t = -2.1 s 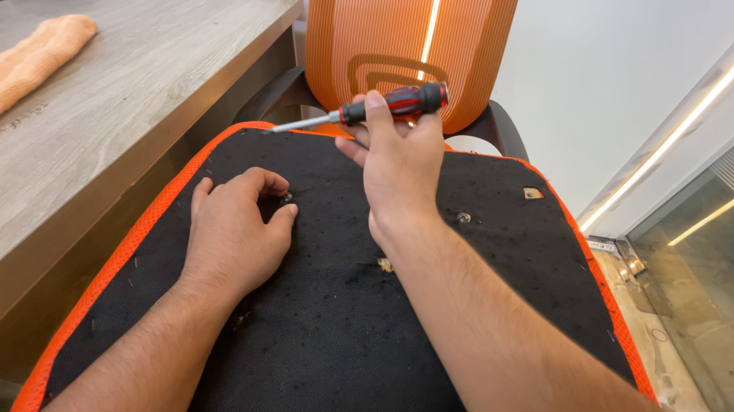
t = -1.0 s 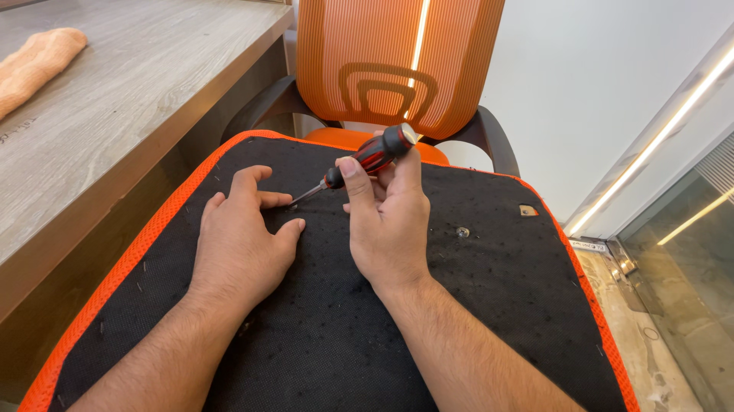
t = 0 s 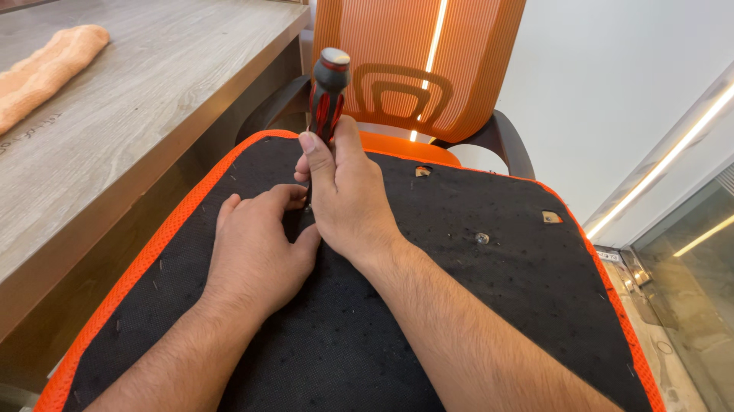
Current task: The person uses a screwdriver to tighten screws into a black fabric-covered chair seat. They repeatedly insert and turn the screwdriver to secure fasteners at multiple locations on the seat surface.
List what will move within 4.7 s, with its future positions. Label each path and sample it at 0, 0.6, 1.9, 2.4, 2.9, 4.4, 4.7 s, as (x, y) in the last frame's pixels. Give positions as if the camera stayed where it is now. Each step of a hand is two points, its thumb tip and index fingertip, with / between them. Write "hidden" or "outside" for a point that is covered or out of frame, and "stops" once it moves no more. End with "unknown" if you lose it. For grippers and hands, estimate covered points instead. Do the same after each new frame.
red and black screwdriver: (323, 120) (348, 122) (331, 130) (324, 135) (318, 135) (285, 136) (299, 144)
left hand: (319, 228)/(306, 192) (239, 225)/(219, 165) (309, 227)/(301, 202) (313, 202)/(313, 198) (309, 201)/(305, 196) (301, 196)/(303, 207) (308, 194)/(304, 204)
right hand: (307, 138)/(312, 144) (327, 138)/(320, 151) (314, 159)/(308, 153) (307, 168)/(310, 146) (305, 174)/(303, 152) (293, 182)/(291, 147) (289, 183)/(289, 165)

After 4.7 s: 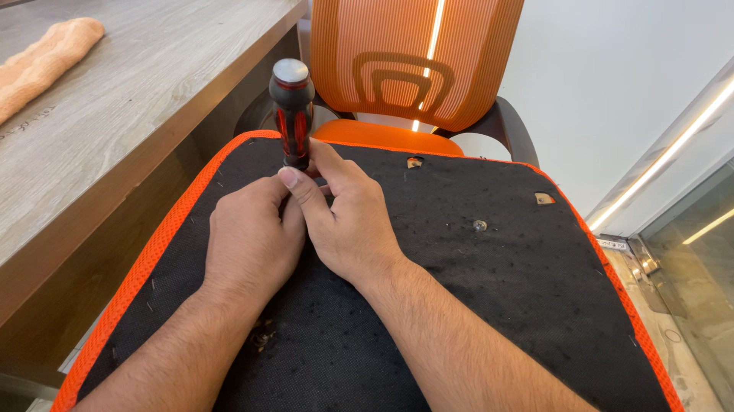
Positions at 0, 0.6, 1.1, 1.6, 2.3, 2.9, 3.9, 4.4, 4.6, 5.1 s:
red and black screwdriver: (294, 132) (309, 128) (308, 131) (301, 132) (303, 126) (312, 124) (354, 126) (377, 144) (378, 145) (388, 148)
left hand: (305, 184)/(302, 195) (309, 177)/(309, 183) (306, 181)/(306, 189) (306, 187)/(303, 193) (301, 188)/(293, 197) (307, 191)/(300, 195) (305, 209)/(294, 193) stops
right hand: (284, 173)/(285, 155) (297, 167)/(292, 156) (295, 168)/(295, 167) (289, 174)/(290, 170) (295, 171)/(298, 154) (300, 169)/(303, 147) (329, 150)/(328, 147) (353, 149)/(354, 155) (351, 151)/(354, 157) (365, 150)/(369, 156)

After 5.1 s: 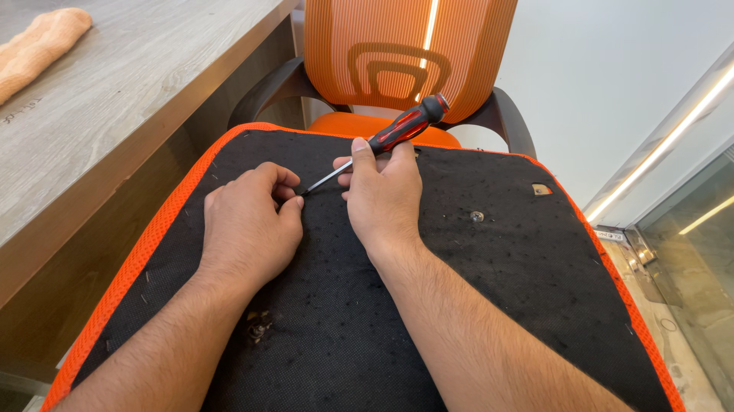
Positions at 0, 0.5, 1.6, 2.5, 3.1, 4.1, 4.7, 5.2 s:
left hand: (298, 201)/(293, 190) (300, 203)/(292, 190) (299, 200)/(297, 191) (298, 202)/(293, 198) (301, 201)/(278, 194) (301, 207)/(284, 209) (300, 205)/(278, 212) (300, 204)/(279, 204)
right hand: (361, 141)/(365, 147) (363, 140)/(365, 150) (379, 135)/(374, 145) (381, 134)/(373, 146) (383, 134)/(374, 148) stops

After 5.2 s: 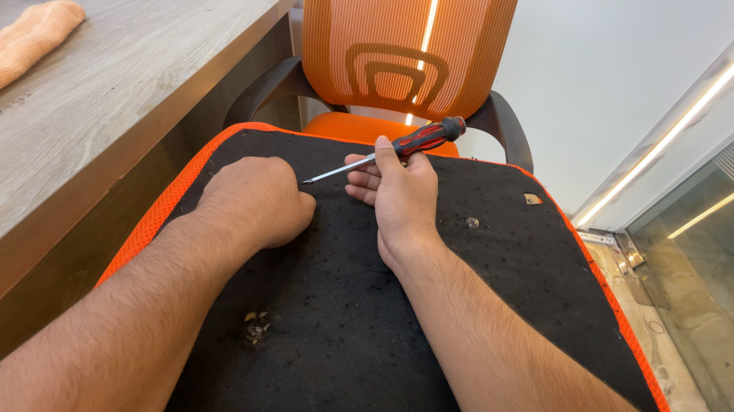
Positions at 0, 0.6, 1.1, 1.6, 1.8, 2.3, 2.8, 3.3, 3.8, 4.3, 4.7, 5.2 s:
red and black screwdriver: (397, 148) (396, 147) (397, 148) (398, 147) (398, 147) (398, 147) (397, 147) (399, 147) (391, 141) (368, 130) stops
left hand: (299, 204)/(277, 203) (301, 208)/(282, 192) (302, 205)/(279, 164) (296, 202)/(271, 155) (297, 198)/(280, 173) (291, 206)/(286, 197) (300, 188)/(280, 204) (309, 189)/(283, 201) (296, 207)/(292, 198) (299, 204)/(284, 199) stops
right hand: (388, 138)/(375, 151) (387, 138)/(376, 151) (389, 138)/(376, 150) (390, 137)/(377, 150) (389, 137)/(378, 149) (389, 137)/(376, 150) (389, 138)/(376, 150) (390, 136)/(377, 149) (377, 135)/(370, 143) (339, 142)/(347, 130) (351, 140)/(358, 129) (346, 140)/(358, 131)

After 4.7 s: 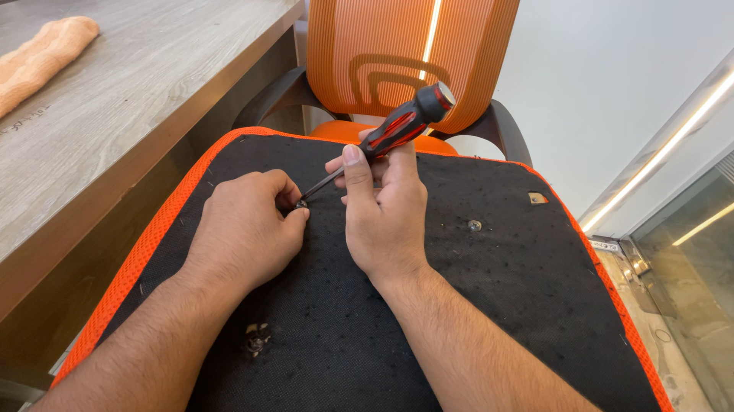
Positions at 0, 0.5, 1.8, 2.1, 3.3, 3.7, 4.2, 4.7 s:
red and black screwdriver: (375, 143) (373, 140) (383, 145) (382, 147) (388, 152) (389, 150) (397, 159) (390, 163)
left hand: (303, 214)/(292, 211) (305, 210)/(290, 206) (291, 208)/(285, 195) (290, 210)/(287, 196) (298, 208)/(299, 198) (297, 208)/(298, 197) (303, 206)/(303, 194) (301, 211)/(305, 202)
right hand: (352, 151)/(360, 140) (347, 152)/(359, 142) (357, 151)/(358, 149) (346, 156)/(373, 148) (413, 126)/(440, 111) (426, 132)/(451, 91) (436, 132)/(459, 105) (408, 141)/(436, 118)

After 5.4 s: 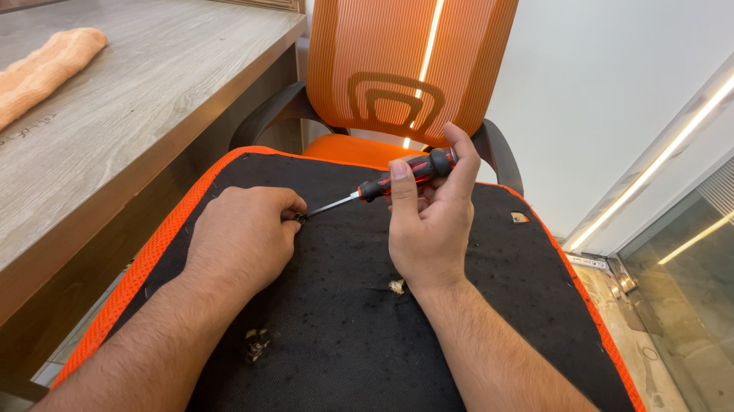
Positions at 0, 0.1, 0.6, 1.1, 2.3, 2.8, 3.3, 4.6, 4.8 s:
red and black screwdriver: (387, 184) (385, 182) (386, 181) (386, 181) (361, 157) (352, 165) (334, 145) (352, 163) (361, 164)
right hand: (396, 165)/(440, 130) (396, 163)/(434, 136) (395, 164)/(436, 137) (393, 168)/(439, 128) (320, 172)/(326, 174) (317, 185)/(321, 177) (303, 166)/(306, 160) (310, 185)/(323, 194) (328, 179)/(332, 166)

